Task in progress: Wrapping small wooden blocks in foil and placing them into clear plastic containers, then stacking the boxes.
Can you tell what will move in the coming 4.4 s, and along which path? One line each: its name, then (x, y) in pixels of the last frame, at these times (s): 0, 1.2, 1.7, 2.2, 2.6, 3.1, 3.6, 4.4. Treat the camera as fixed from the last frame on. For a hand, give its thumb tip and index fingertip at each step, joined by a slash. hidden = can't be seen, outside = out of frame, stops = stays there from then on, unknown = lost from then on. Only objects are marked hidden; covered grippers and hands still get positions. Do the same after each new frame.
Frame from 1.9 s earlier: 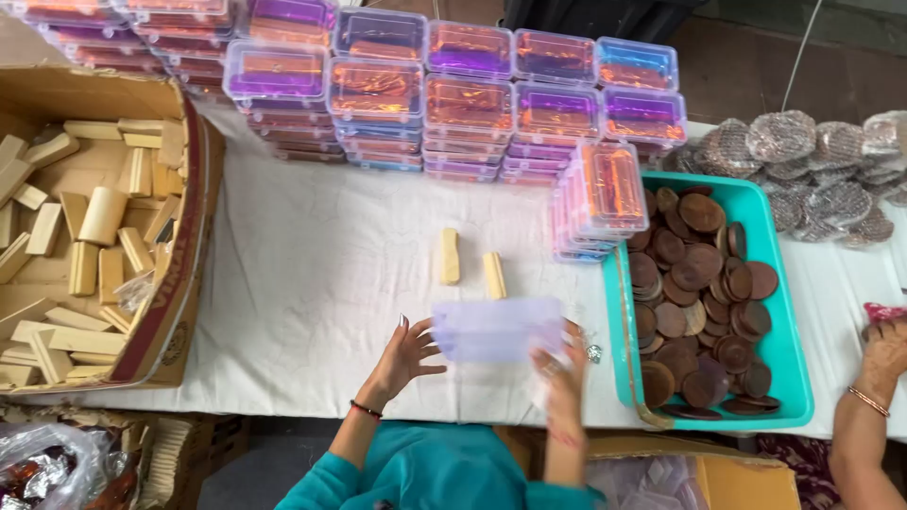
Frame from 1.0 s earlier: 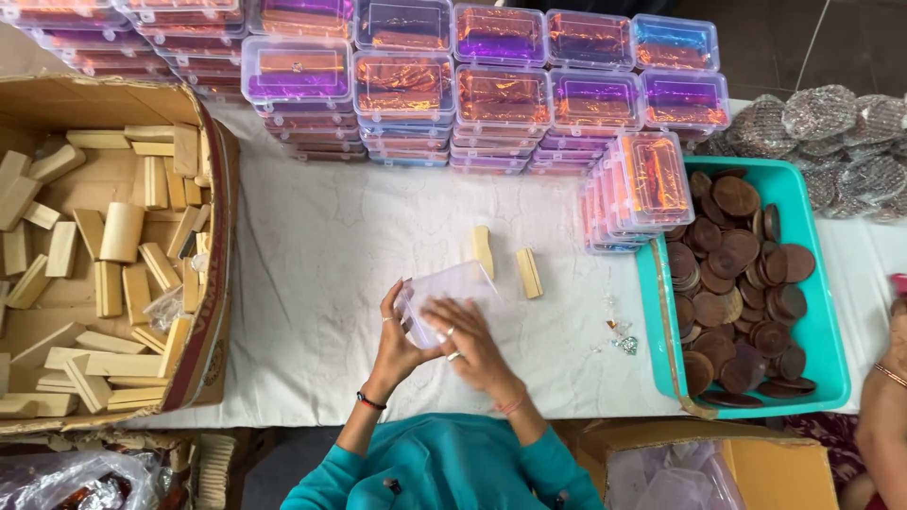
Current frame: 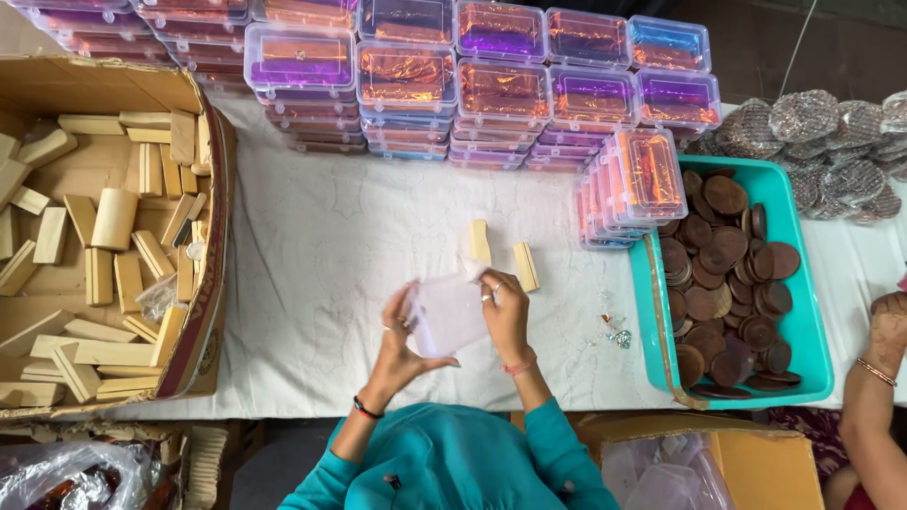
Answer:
clear plastic hinged container: (449, 315) (447, 297) (444, 306) (444, 296) (441, 298) (427, 277) (423, 293) (435, 323)
white wiping cloth: (478, 273) (434, 296) (477, 253) (460, 259) (511, 271) (466, 360) (494, 323) (411, 363)
left hand: (456, 363)/(400, 287) (403, 313)/(408, 307) (410, 312)/(431, 313) (400, 306)/(454, 313) (389, 310)/(443, 316) (391, 310)/(410, 299) (430, 346)/(369, 293) (399, 316)/(400, 311)
right hand: (486, 286)/(478, 273) (450, 324)/(435, 303) (483, 288)/(475, 261) (467, 299)/(456, 276) (511, 287)/(516, 269) (461, 353)/(451, 348) (502, 321)/(498, 309) (422, 360)/(408, 353)

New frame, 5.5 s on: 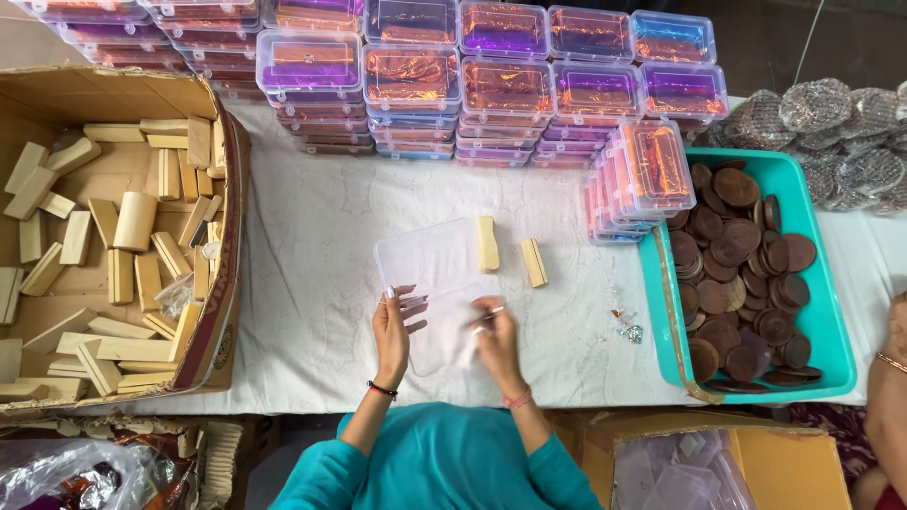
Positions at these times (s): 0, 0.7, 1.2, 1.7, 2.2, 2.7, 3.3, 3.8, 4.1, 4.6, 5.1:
clear plastic hinged container: (437, 288) (453, 283) (453, 293) (430, 294) (439, 286) (450, 295) (452, 306) (441, 290) (434, 279) (428, 269) (434, 274)
white wiping cloth: (461, 339) (441, 276) (437, 271) (460, 274) (467, 285) (461, 275) (494, 308) (426, 270) (403, 261) (422, 259) (408, 271)
left hand: (392, 293)/(413, 290) (423, 308)/(428, 290) (427, 310)/(435, 297) (408, 299)/(412, 279) (413, 295)/(421, 274) (422, 305)/(427, 283) (422, 305)/(383, 265) (402, 303)/(426, 324) (400, 301)/(430, 304) (385, 300)/(414, 284) (392, 313)/(418, 299)
right hand: (476, 322)/(473, 309) (453, 296)/(443, 275) (449, 288)/(441, 266) (471, 281)/(463, 266) (478, 294)/(475, 284) (472, 275)/(468, 264) (489, 280)/(491, 280) (450, 318)/(433, 291) (424, 316)/(411, 284) (409, 327)/(411, 281) (412, 319)/(388, 286)

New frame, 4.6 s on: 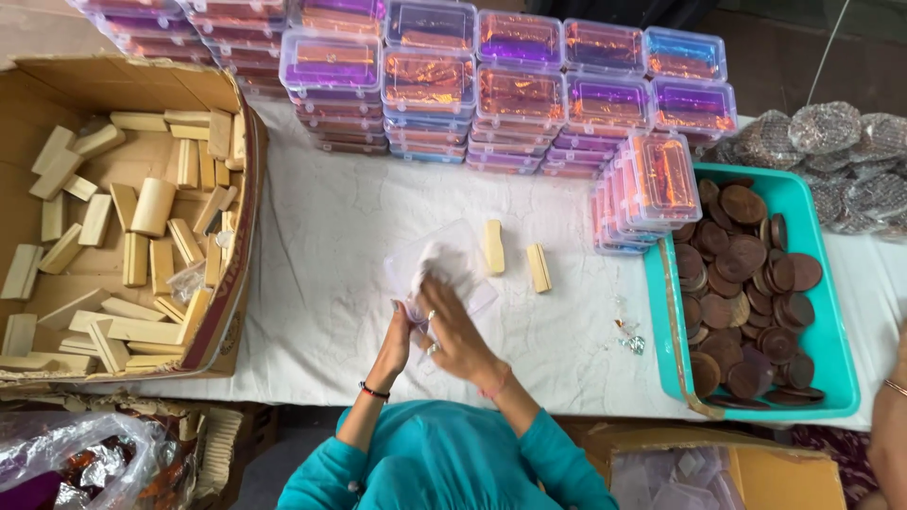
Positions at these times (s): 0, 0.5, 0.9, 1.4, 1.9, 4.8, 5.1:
clear plastic hinged container: (441, 278) (446, 283) (437, 304) (430, 293) (422, 275) (389, 184) (389, 184)
white wiping cloth: (437, 266) (422, 277) (461, 272) (474, 292) (456, 288) (415, 393) (364, 376)
left hand: (397, 306)/(427, 291) (403, 318)/(429, 307) (416, 301)/(432, 283) (400, 290)/(415, 269) (381, 288)/(401, 270) unknown
right hand: (419, 332)/(424, 287) (423, 325)/(402, 290) (456, 305)/(452, 269) (475, 301)/(471, 283) (457, 312)/(463, 277) (434, 362)/(421, 365) (377, 348)/(363, 353)

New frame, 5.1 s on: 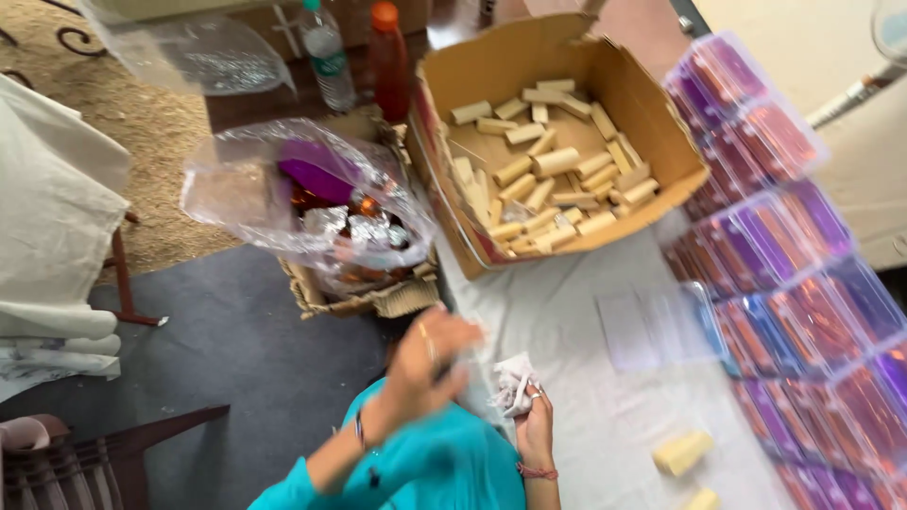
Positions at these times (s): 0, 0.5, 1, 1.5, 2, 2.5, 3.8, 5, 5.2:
white wiping cloth: (512, 385) (490, 341) (495, 336) (533, 279) stops
purple and silver foil sheet: (319, 170) (319, 162) (322, 187) (299, 207) (403, 216) (473, 335) (391, 254) (382, 266) (351, 236)
left hand: (465, 374)/(472, 341) (375, 193)/(354, 173) (341, 198)/(336, 203) (301, 224)/(312, 220) (420, 286)/(424, 268) (481, 400)/(491, 370) (335, 215)/(345, 199) (364, 208)/(345, 173) (391, 251)/(383, 244)
right hand: (527, 383)/(514, 371) (506, 343)/(500, 334) (512, 342)/(511, 334) (536, 287)/(546, 272) (508, 348)/(502, 334) (508, 343)/(500, 325) (407, 234)/(402, 224) (393, 271)/(389, 257) (394, 252)/(393, 225)

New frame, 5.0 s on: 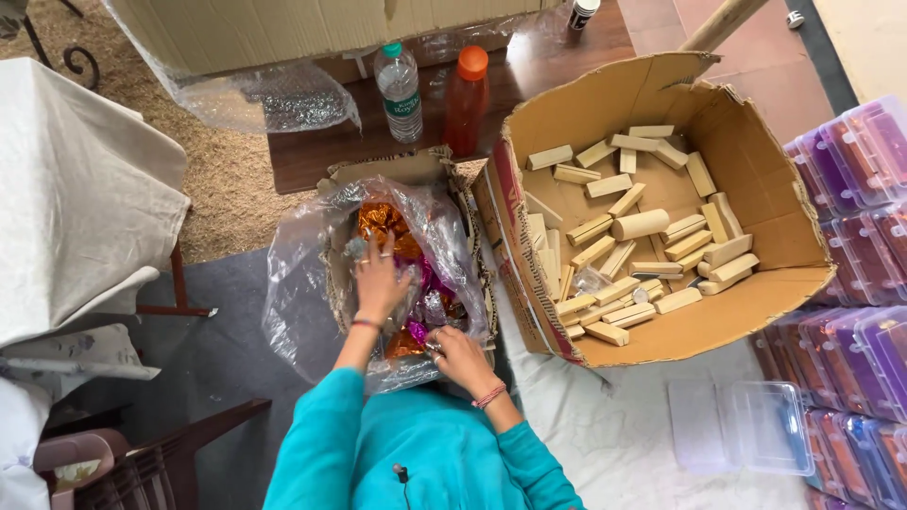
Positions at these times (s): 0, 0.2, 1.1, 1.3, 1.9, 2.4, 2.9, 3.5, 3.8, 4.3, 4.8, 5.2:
purple and silver foil sheet: (421, 323) (390, 289) hidden hidden hidden hidden hidden hidden hidden hidden hidden hidden
orange and silver foil sheet: hidden hidden (404, 312) (422, 286) (508, 368) (600, 500) outside outside outside outside stops
left hand: (406, 276)/(389, 238) (431, 308)/(424, 296) (369, 240)/(371, 232) (403, 311)/(412, 306) (473, 385)/(459, 348) (586, 458)/(583, 457) outside outside outside outside outside outside
right hand: (434, 353)/(430, 336) (436, 332)/(436, 304) (444, 313)/(441, 301) (440, 317)/(434, 300) (531, 371)/(522, 360) outside outside outside outside outside outside outside

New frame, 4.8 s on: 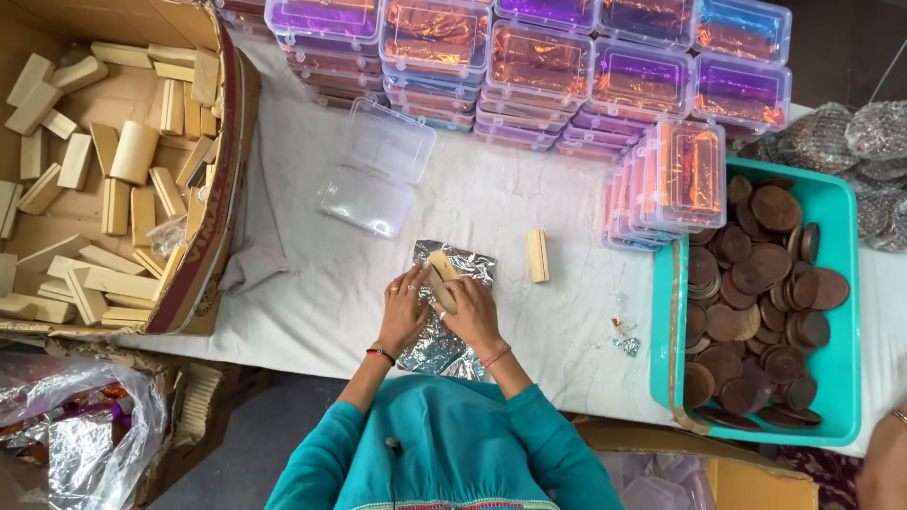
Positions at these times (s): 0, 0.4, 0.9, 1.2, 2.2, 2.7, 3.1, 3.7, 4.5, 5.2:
left hand: (424, 302)/(427, 268) (428, 285)/(425, 254) (433, 276)/(427, 249) (442, 278)/(447, 252) (446, 297)/(438, 259) (428, 310)/(441, 287) (433, 352)/(436, 319) (398, 333)/(424, 311) (425, 323)/(437, 315) (427, 309)/(444, 292)
right hand: (438, 304)/(446, 284) (459, 295)/(456, 283) (456, 299)/(464, 271) (465, 285)/(460, 260) (457, 299)/(452, 277) (461, 308)/(450, 292) (467, 311)/(453, 294) (466, 312)/(454, 302) (465, 313)/(455, 304) (468, 317)/(461, 311)

